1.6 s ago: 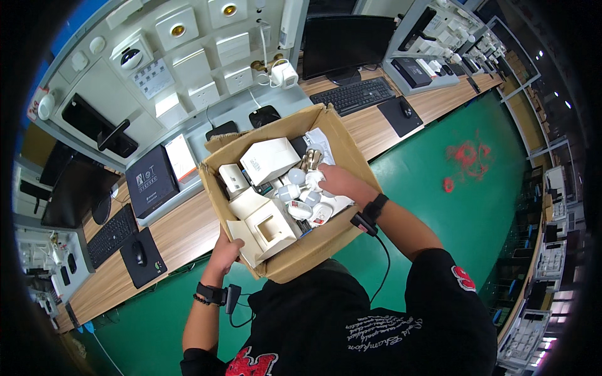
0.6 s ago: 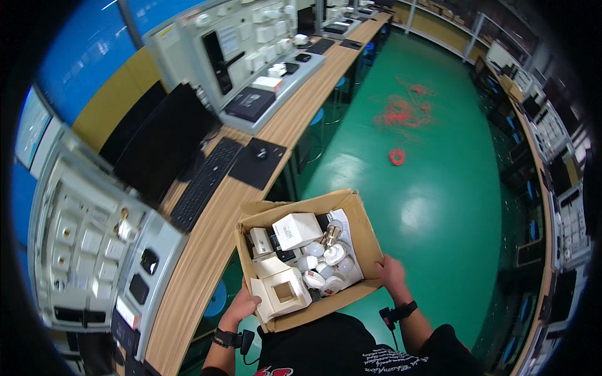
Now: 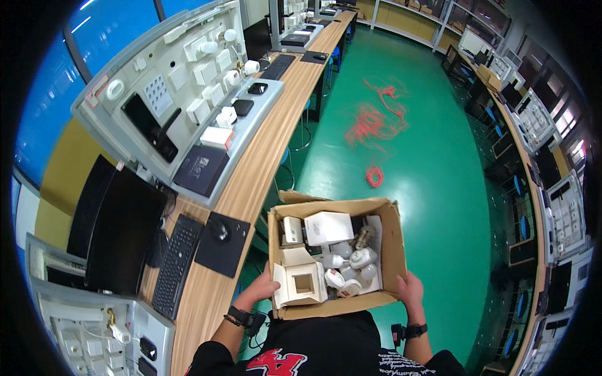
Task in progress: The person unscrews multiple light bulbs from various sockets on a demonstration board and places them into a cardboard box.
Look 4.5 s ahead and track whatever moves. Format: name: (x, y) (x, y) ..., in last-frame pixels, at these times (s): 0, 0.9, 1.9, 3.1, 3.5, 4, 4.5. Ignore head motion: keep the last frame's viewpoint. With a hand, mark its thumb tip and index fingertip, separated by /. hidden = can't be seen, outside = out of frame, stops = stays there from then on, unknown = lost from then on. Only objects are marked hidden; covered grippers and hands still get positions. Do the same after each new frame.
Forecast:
open cardboard box: (336, 257) (299, 126) (287, 121) (287, 113) stops
left hand: (278, 284)/(277, 259) (282, 170)/(276, 161) (282, 158)/(266, 156) (282, 147)/(264, 153) (282, 147)/(263, 154) (283, 145)/(263, 154) (283, 142)/(264, 152)
right hand: (397, 277)/(401, 272) (345, 106)/(346, 106) (238, 51)/(233, 62) (202, 45)/(200, 59) (199, 50)/(203, 56) (206, 43)/(199, 55) (204, 56)/(212, 51)

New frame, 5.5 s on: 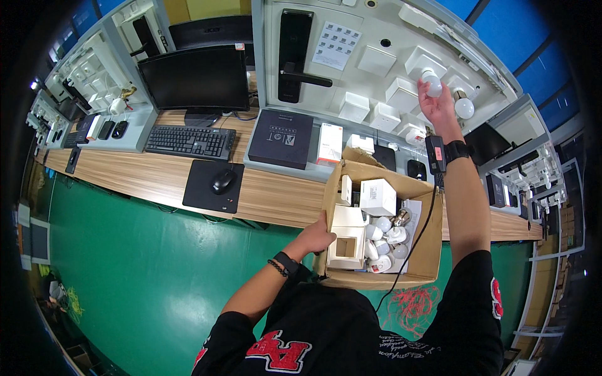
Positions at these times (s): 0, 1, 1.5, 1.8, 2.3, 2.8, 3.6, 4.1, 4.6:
white light bulb: (431, 84) (434, 93) (408, 228) (398, 223) (393, 225) stops
right hand: (441, 80)/(421, 79) (427, 101)/(446, 95) (404, 232)/(415, 227) (392, 228)/(403, 226) (475, 107)/(451, 107) (466, 95)/(455, 99) (472, 102)/(454, 98) (451, 98)/(463, 98) (474, 100)/(461, 94)

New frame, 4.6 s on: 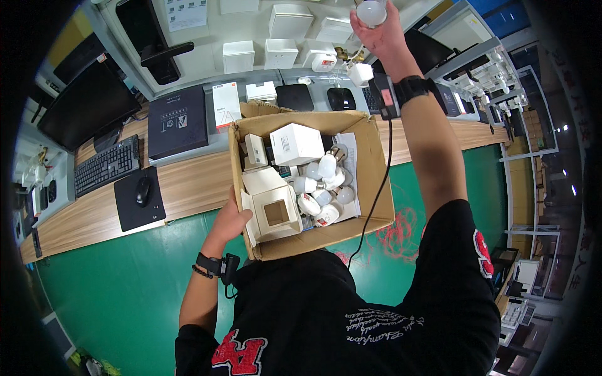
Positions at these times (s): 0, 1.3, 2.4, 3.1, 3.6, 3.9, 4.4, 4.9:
open cardboard box: (309, 183) (306, 186) (308, 186) (301, 190) (306, 183) (334, 180) (340, 180) (341, 172)
light bulb with silver base: (372, 11) (371, 22) (315, 194) (316, 204) (340, 198) stops
left hand: (248, 211)/(239, 183) (245, 213)/(239, 185) (249, 215)/(239, 186) (242, 225)/(232, 202) (237, 223)/(231, 204) (264, 193)/(250, 181) (317, 63)/(292, 69) (313, 58)/(298, 64)
right hand: (386, 2)/outside (385, 2)/outside (308, 201)/(319, 183) (324, 209)/(330, 189) (370, 211)/(372, 192) (388, 203)/(389, 188) stops

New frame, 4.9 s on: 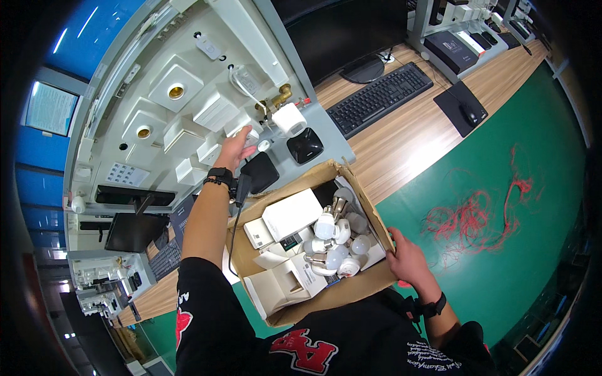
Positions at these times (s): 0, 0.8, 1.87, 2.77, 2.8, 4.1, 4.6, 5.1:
open cardboard box: (312, 243) (309, 243) (305, 255) (360, 283) (364, 283) (486, 176) (507, 112) (485, 83)
white smart plug with red label: (247, 136) (245, 169) (475, 83) stops
left hand: (250, 126)/(248, 134) (253, 171)/(245, 163) (260, 299)/(255, 293) (326, 322)/(319, 314) (330, 323)/(322, 315) (435, 175)/(426, 180) (461, 104)/(452, 111) (449, 95)/(441, 105)
right hand: (390, 253)/(391, 231) (388, 249)/(389, 227) (389, 224)/(384, 207) (443, 261)/(442, 250) (447, 265)/(445, 254) (522, 224)/(523, 215) (547, 158)/(547, 151) (524, 97)/(517, 89)

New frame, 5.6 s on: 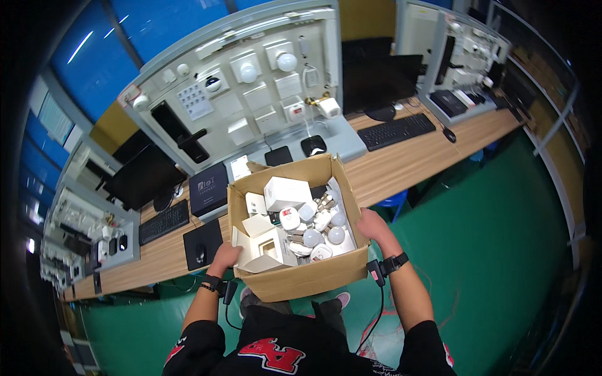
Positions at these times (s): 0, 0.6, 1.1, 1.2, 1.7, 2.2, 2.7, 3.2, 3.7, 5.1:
open cardboard box: (296, 226) (297, 216) (301, 211) (300, 211) (299, 209) (298, 210) (295, 207) (293, 215) stops
white light bulb: (248, 72) (248, 72) (279, 75) (279, 74) (273, 72) (276, 76) (269, 70) (274, 70) (271, 68) (279, 71)
left hand: (240, 248)/(238, 251) (250, 247)/(248, 254) (257, 243)/(257, 248) (257, 244)/(256, 249) (255, 244)/(254, 247) stops
right hand: (357, 220)/(356, 213) (349, 180)/(354, 173) (268, 60)/(257, 74) (265, 59)/(256, 70) (251, 79)/(263, 73) (259, 62)/(252, 75) (248, 77)/(264, 80) (264, 62)/(253, 70) (262, 63)/(248, 75) (262, 68)/(260, 69)

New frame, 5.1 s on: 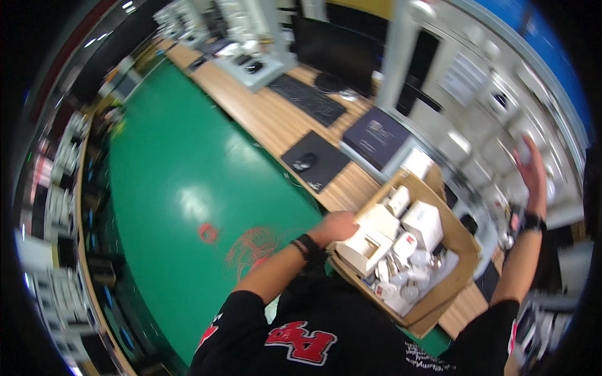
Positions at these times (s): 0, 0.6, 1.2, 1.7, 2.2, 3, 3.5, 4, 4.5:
white light bulb: (523, 150) (435, 263) hidden hidden hidden hidden hidden hidden hidden
right hand: (526, 142)/(523, 137) (428, 263)/(440, 261) (549, 207)/(536, 209) (548, 179)/(545, 184) (552, 184)/(547, 186) (535, 188)/(549, 186) (558, 192)/(544, 179) (535, 191)/(551, 186) (555, 188)/(543, 183)

